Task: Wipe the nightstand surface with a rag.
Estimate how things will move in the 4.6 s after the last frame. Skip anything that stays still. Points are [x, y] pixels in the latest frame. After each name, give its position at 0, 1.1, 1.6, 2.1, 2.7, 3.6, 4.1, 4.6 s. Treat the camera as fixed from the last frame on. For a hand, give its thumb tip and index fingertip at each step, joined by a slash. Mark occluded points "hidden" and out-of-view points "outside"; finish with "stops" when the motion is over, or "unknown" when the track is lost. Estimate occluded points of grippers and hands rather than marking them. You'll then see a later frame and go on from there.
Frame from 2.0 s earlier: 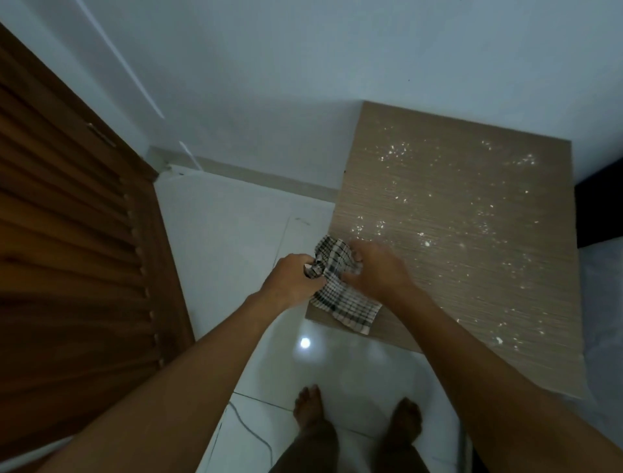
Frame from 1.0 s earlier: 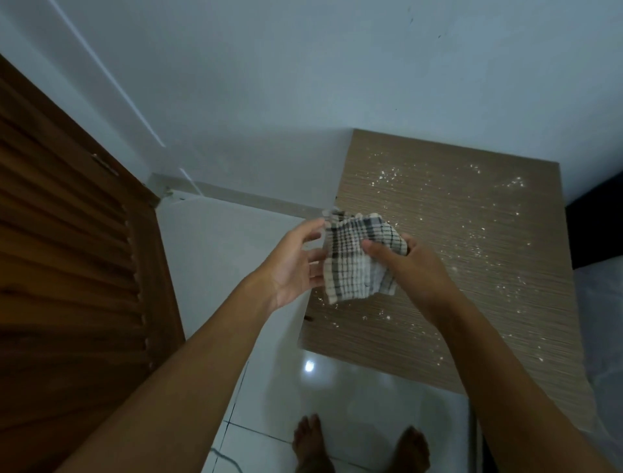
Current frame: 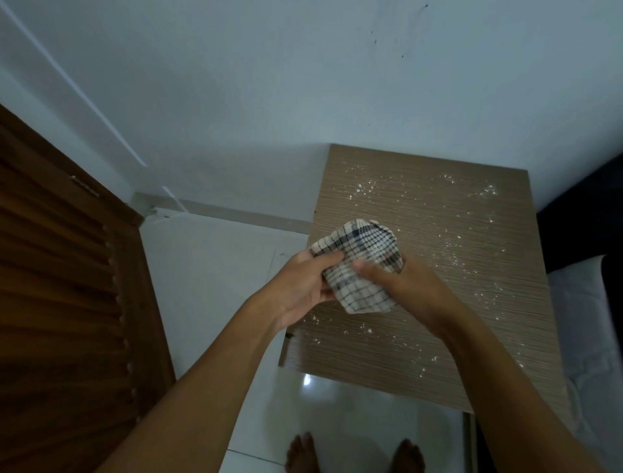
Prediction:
checkered rag: [359, 263] [419, 221] [393, 136] [347, 157] [337, 200] [339, 174] [330, 301] [446, 155]
left hand: [342, 255]/[349, 252] [335, 212]/[326, 207] [319, 209]/[320, 213] [319, 210]/[320, 212] [318, 209]/[320, 213] [312, 208]/[318, 214] [315, 213]/[313, 219] [364, 219]/[341, 190]
right hand: [357, 259]/[353, 263] [416, 210]/[405, 210] [397, 147]/[391, 137] [354, 167]/[344, 149] [343, 204]/[329, 196] [347, 174]/[340, 172] [352, 313]/[328, 295] [443, 157]/[433, 167]

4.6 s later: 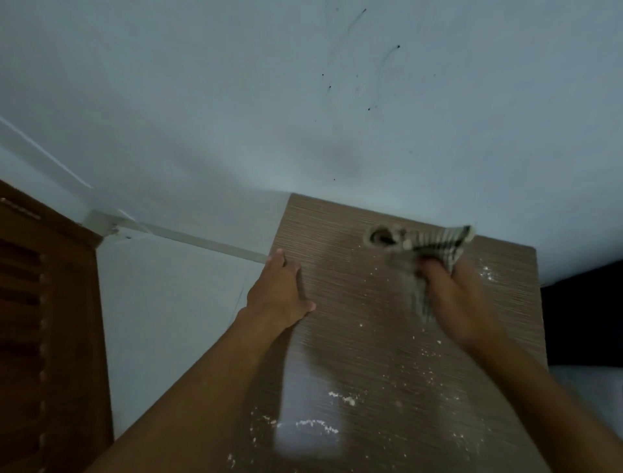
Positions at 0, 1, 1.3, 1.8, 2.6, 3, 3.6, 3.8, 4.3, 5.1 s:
checkered rag: [423, 249] [344, 317] [334, 399] [438, 365] [418, 239] [396, 311] [382, 397] [500, 349] [507, 235] [448, 355]
left hand: [318, 304]/[296, 257] [309, 301]/[298, 257] [310, 303]/[296, 257] [317, 305]/[298, 259] [357, 300]/[353, 250] [357, 297]/[354, 250] [358, 298]/[354, 250] [369, 291]/[364, 252] [413, 320]/[411, 264] [404, 313]/[411, 266]
right hand: [419, 253]/[404, 266] [348, 337]/[336, 310] [343, 432]/[324, 387] [447, 353]/[426, 342] [425, 254]/[416, 233] [400, 329]/[388, 305] [381, 404]/[361, 382] [505, 336]/[483, 326] [519, 256]/[516, 228] [448, 370]/[434, 344]

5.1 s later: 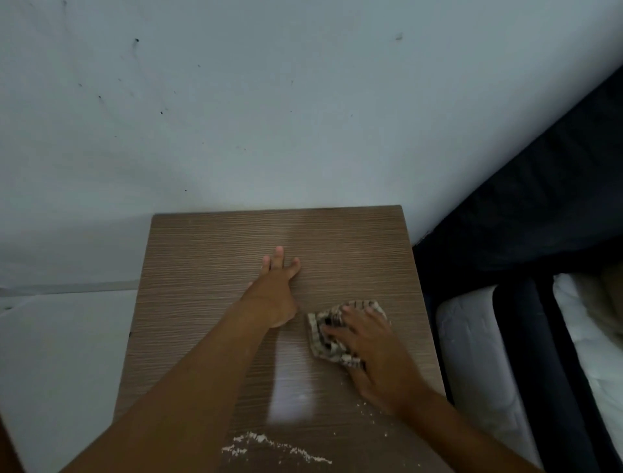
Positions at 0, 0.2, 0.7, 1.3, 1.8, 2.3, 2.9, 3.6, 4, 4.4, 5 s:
checkered rag: [338, 333] [328, 387] [362, 399] [368, 282] [376, 396] outside [305, 328] outside [254, 320] [213, 341] outside
left hand: [297, 304]/[296, 254] [300, 305]/[297, 255] [300, 303]/[296, 255] [304, 334]/[298, 284] [298, 370]/[297, 316] [273, 380]/[293, 333] [229, 395]/[242, 343] [225, 393]/[234, 347] [117, 430]/[104, 396] [107, 468]/[123, 471] outside/[111, 470]
right hand: [337, 349]/[326, 326] [331, 415]/[314, 375] [325, 437]/[334, 429] [374, 294]/[367, 269] [380, 419]/[372, 380] outside [307, 350]/[305, 321] outside/[279, 471] [257, 334]/[261, 329] [220, 359]/[214, 331] outside

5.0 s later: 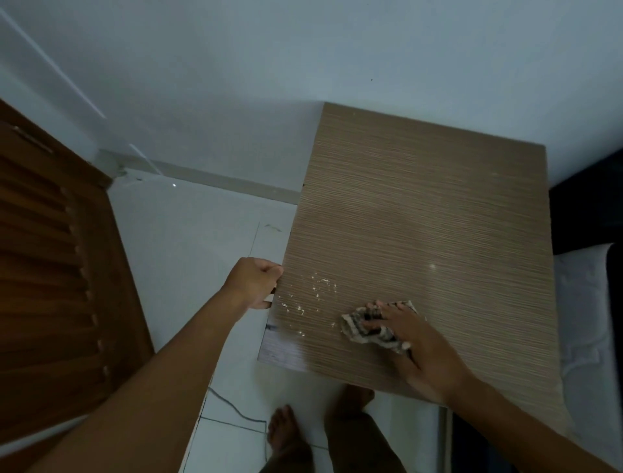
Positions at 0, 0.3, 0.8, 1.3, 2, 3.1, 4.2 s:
checkered rag: [373, 327] [370, 217] [309, 214] [289, 312] [325, 302] [491, 307] [497, 360]
left hand: [281, 267]/[286, 271] [275, 290]/[282, 292] [268, 319]/[276, 315] [257, 328]/[275, 319] [270, 319]/[276, 314] [367, 325]/[366, 288] [357, 330]/[374, 291]
right hand: [384, 337]/[366, 313] [364, 219]/[350, 223] [312, 223]/[306, 213] [296, 323]/[279, 308] [331, 305]/[319, 287] [500, 312]/[480, 318] [483, 379]/[500, 354]

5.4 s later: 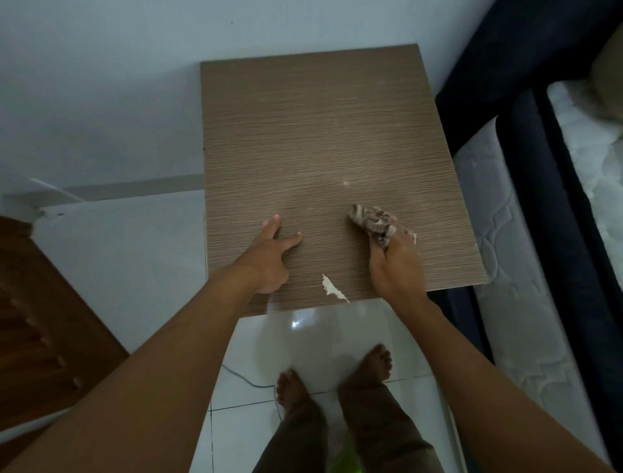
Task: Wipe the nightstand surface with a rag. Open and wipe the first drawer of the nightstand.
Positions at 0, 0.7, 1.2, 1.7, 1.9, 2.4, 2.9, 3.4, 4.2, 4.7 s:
checkered rag: [376, 222] [308, 321] [451, 239] [378, 255] [326, 296] [351, 234] [286, 132] [217, 295] [294, 222] [275, 190]
left hand: [277, 267]/[299, 229] [269, 265]/[298, 231] [283, 267]/[300, 229] [281, 268]/[300, 230] [281, 269]/[301, 231] [240, 222]/[242, 206] [205, 255]/[218, 265] [182, 256]/[207, 263] [217, 275]/[215, 273] [218, 241]/[216, 241]
right hand: [377, 235]/[370, 218] [313, 335]/[298, 319] [447, 244]/[431, 250] [382, 274]/[373, 251] [333, 312]/[324, 287] [353, 227]/[343, 246] [287, 152]/[290, 132] [225, 312]/[212, 296] [297, 208]/[285, 224] [274, 179]/[271, 197]

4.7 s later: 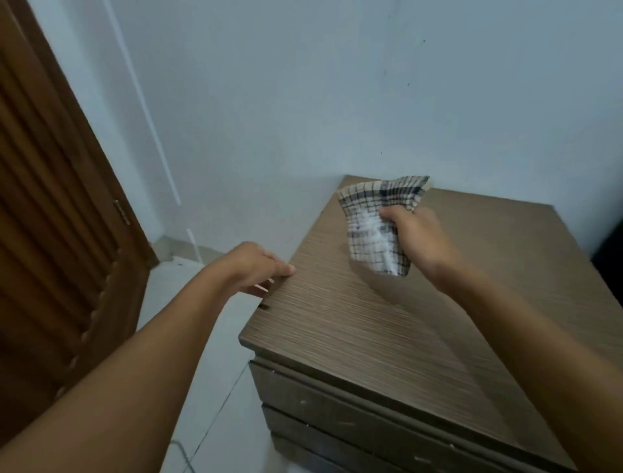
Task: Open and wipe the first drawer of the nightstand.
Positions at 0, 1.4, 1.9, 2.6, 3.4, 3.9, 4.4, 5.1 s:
checkered rag: [379, 221] outside outside outside outside outside outside outside
top wooden nightstand drawer: [375, 434] [375, 434] [375, 434] [395, 448] outside outside outside outside
left hand: [295, 269]/[292, 273] [248, 372]/[255, 384] [255, 362]/[256, 361] [259, 353]/[255, 369] [242, 379]/[239, 397] [241, 384]/[238, 398] [243, 385]/[241, 397] [214, 386]/[238, 392]
right hand: [382, 209]/[371, 227] outside outside outside outside outside outside outside

